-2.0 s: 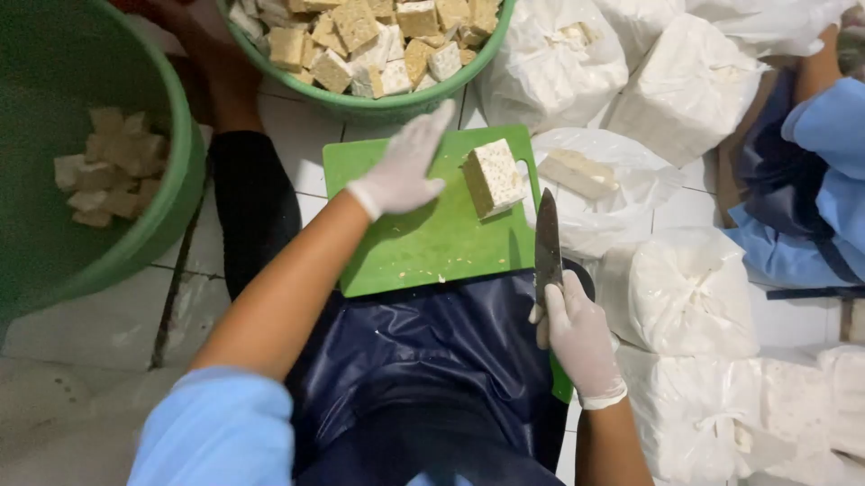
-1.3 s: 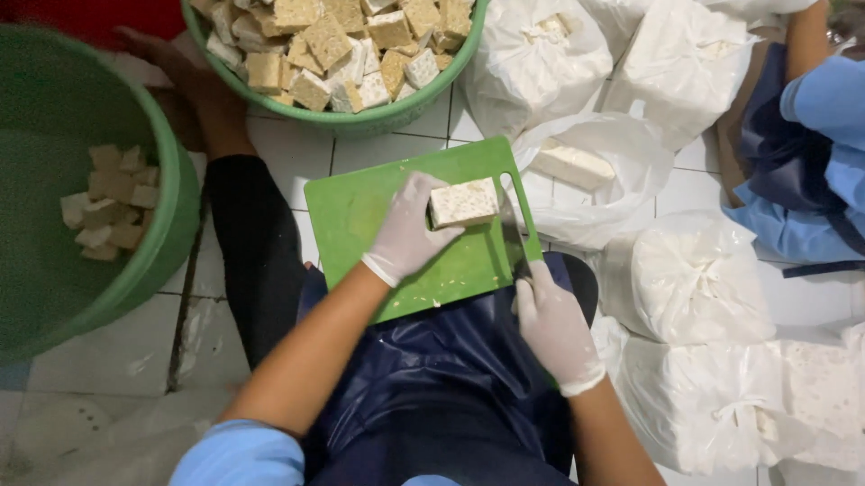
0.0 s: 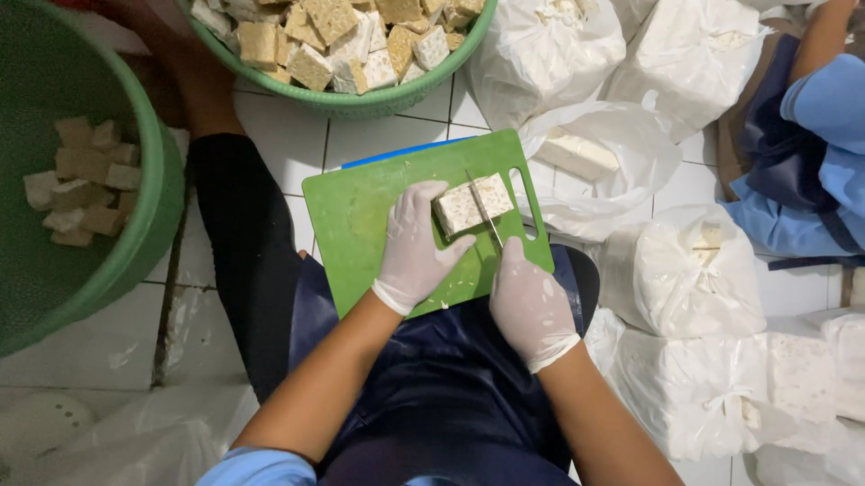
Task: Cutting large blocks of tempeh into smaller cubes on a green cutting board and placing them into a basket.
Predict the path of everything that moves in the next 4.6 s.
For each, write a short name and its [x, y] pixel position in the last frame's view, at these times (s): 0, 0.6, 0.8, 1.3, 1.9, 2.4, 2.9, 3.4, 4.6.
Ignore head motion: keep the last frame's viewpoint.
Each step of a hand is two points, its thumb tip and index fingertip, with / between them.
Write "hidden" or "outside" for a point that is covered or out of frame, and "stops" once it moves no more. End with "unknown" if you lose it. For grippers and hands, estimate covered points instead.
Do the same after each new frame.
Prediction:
green-handled knife: [496, 238] [494, 252] [507, 271] [435, 282] [426, 276] [467, 289] [536, 272] [536, 273] [460, 265]
small tempeh piece: hidden hidden [419, 222] [402, 258] [405, 253] [407, 255] [30, 188] hidden hidden
small tempeh piece: hidden hidden [452, 215] [452, 215] [452, 215] [452, 215] [452, 215] [452, 215] [431, 231]
left hand: [469, 238]/[446, 189] [463, 240]/[453, 193] [432, 241]/[415, 204] [411, 286]/[387, 246] [411, 281]/[387, 248] [424, 281]/[396, 221] [80, 181]/outside [356, 203]/[325, 153] [434, 243]/[409, 219]
right hand: [506, 270]/[506, 266] [499, 274]/[506, 274] [514, 294]/[522, 300] [448, 314]/[452, 313] [443, 306]/[445, 286] [477, 309]/[483, 309] [545, 294]/[549, 316] [547, 295]/[547, 318] [471, 291]/[480, 297]

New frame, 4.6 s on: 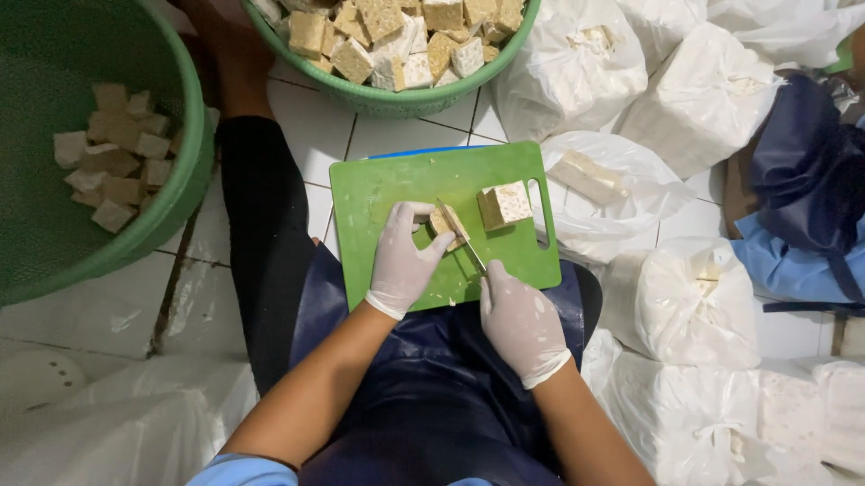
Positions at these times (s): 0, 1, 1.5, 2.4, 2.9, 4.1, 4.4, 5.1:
green-handled knife: [476, 259] [510, 283] [533, 286] [573, 287] [513, 264] [494, 252] [489, 257] [457, 265]
short tempeh block: [504, 205] [504, 205] [504, 205] [513, 203] [460, 228] stops
small tempeh piece: [447, 227] [452, 228] [201, 144] hidden hidden hidden hidden hidden
left hand: [452, 235]/[432, 211] [475, 259]/[447, 194] [243, 158]/[127, 101] [516, 229]/[532, 152] [468, 255]/[461, 205] [479, 242]/[458, 206] [467, 252]/[441, 201] [446, 243]/[424, 224]
right hand: [484, 285]/[492, 292] [520, 306]/[531, 320] [546, 310]/[547, 329] [580, 307]/[571, 333] [521, 287]/[523, 289] [504, 276]/[507, 275] [496, 286]/[502, 293] [472, 288]/[473, 278]

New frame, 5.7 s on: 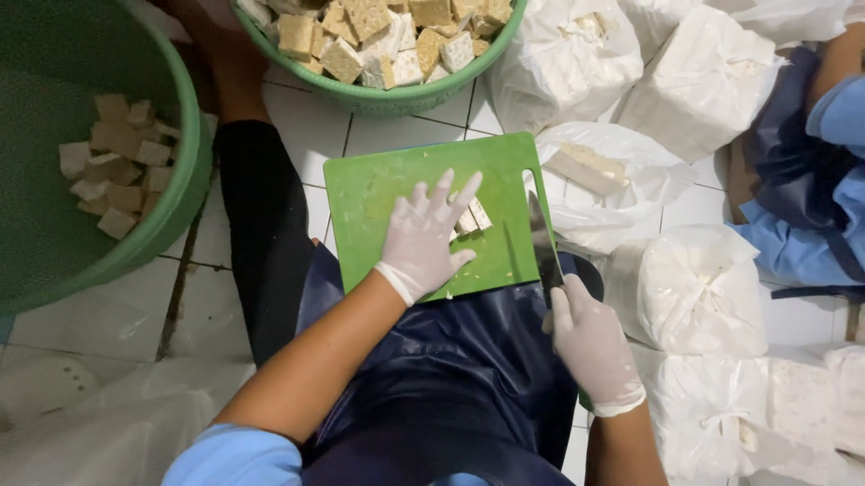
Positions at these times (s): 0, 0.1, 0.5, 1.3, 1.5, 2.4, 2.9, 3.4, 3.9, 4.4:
green-handled knife: [550, 270] [556, 273] [578, 268] [604, 288] [611, 285] [614, 272] [614, 272] [613, 279] [599, 281] [598, 286]
short tempeh block: [468, 217] [468, 217] [398, 182] hidden hidden hidden hidden hidden hidden hidden
long tempeh block: hidden hidden hidden hidden hidden hidden hidden [599, 194] [644, 141] [533, 170]
clear plastic wrapper: hidden hidden hidden hidden hidden hidden hidden [599, 194] [644, 141] [533, 170]
left hand: [474, 255]/[477, 178] [477, 254]/[488, 184] [408, 180]/[407, 164] [495, 131]/[500, 97] [613, 175]/[614, 161] [623, 194]/[629, 189] [588, 219]/[626, 191] [576, 196]/[628, 183] [623, 180]/[682, 107] [530, 213]/[482, 143]
right hand: [557, 298]/[557, 308] [565, 302]/[566, 317] [585, 287]/[585, 305] [608, 284]/[591, 271] [616, 282]/[596, 275] [616, 276]/[599, 267] [617, 276]/[599, 269] [614, 282]/[599, 272] [600, 284]/[588, 273] [602, 287]/[591, 277]

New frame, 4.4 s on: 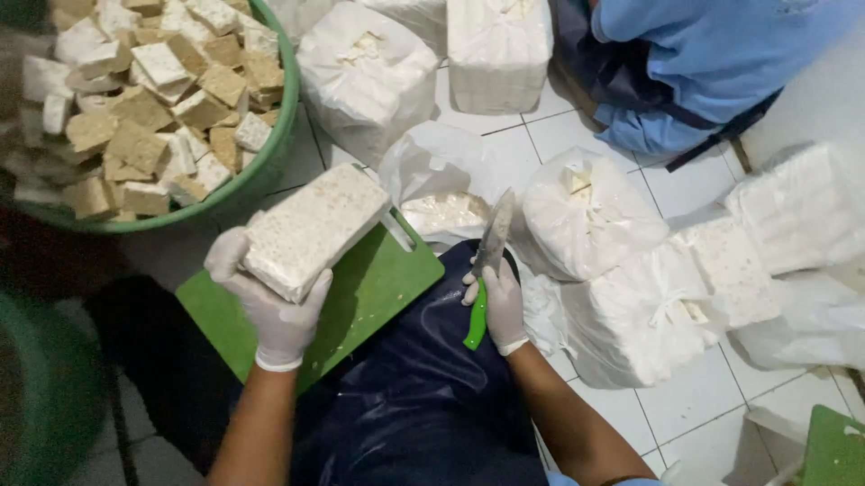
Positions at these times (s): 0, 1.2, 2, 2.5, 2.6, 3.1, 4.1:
green-handled knife: [487, 266] [324, 296] [377, 333] [363, 341] [364, 340] [320, 316] [336, 270]
long tempeh block: [311, 229] [278, 288] [284, 282] [277, 284] [277, 283] [282, 278] [268, 267]
clear plastic wrapper: [311, 229] [278, 288] [284, 282] [277, 284] [277, 283] [282, 278] [268, 267]
left hand: [335, 264]/[242, 237] [284, 347]/[195, 309] [281, 325]/[219, 291] [281, 324]/[208, 296] [281, 324]/[208, 296] [288, 325]/[208, 295] [281, 318]/[225, 284]
right hand: [489, 265]/[478, 260] [344, 316]/[352, 310] [401, 358]/[370, 319] [383, 364]/[360, 323] [383, 364]/[360, 321] [345, 344]/[320, 304] [346, 290]/[347, 270]

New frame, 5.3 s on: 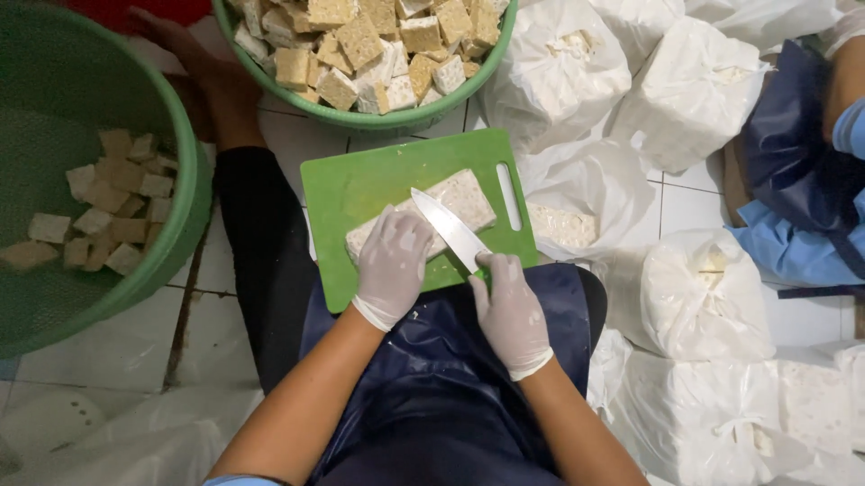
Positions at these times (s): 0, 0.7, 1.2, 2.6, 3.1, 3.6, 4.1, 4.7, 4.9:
green-handled knife: [472, 255] [475, 257] [465, 252] [510, 249] [509, 250] [509, 234] [525, 219] [532, 225] [468, 168]
long tempeh block: [422, 221] [411, 210] [403, 207] [403, 234] [403, 235] [400, 233] [404, 243] [391, 235] [391, 235]
clear plastic wrapper: [422, 221] [411, 210] [403, 207] [403, 234] [403, 235] [400, 233] [404, 243] [391, 235] [391, 235]
left hand: [433, 237]/[425, 239] [422, 224]/[412, 232] [415, 222]/[406, 227] [409, 254]/[405, 263] [437, 235]/[421, 220] [443, 231]/[433, 230] [443, 246]/[432, 241] [430, 228]/[405, 208] [419, 194]/[407, 209]
right hand: [472, 280]/[482, 263] [472, 279]/[481, 263] [467, 275]/[475, 259] [510, 270]/[517, 264] [516, 274]/[521, 260] [514, 255]/[518, 241] [536, 237]/[536, 232] [516, 237]/[525, 221] [475, 185]/[468, 196]

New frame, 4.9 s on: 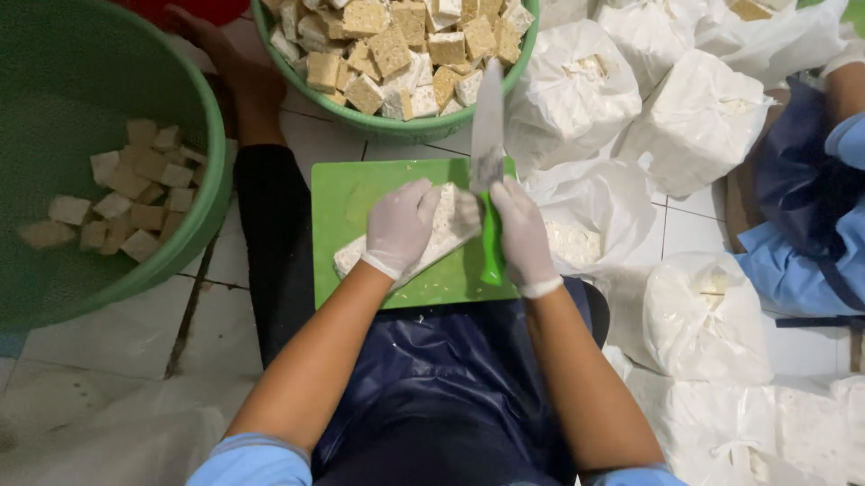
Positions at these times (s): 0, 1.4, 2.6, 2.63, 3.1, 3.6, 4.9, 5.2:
green-handled knife: [488, 175] [471, 198] [391, 184] [392, 184] [392, 191] [490, 210] [502, 227] [505, 226]
long tempeh block: [409, 235] [404, 193] [403, 239] [404, 239] [405, 244] [392, 254] [430, 234] [435, 231]
clear plastic wrapper: [409, 235] [393, 185] [382, 251] [383, 251] [383, 255] [380, 234] [77, 356] hidden
left hand: [439, 198]/[426, 211] [342, 125]/[343, 145] [336, 259]/[331, 246] [337, 258]/[333, 249] [331, 245]/[328, 253] [355, 201]/[363, 212] [71, 351]/[68, 351] [244, 322]/[217, 310]
right hand: [494, 192]/[485, 202] [484, 189]/[478, 188] [398, 199]/[398, 204] [399, 201]/[400, 206] [394, 203]/[393, 209] [468, 217]/[462, 199] [488, 208]/[495, 225] [489, 212]/[497, 216]

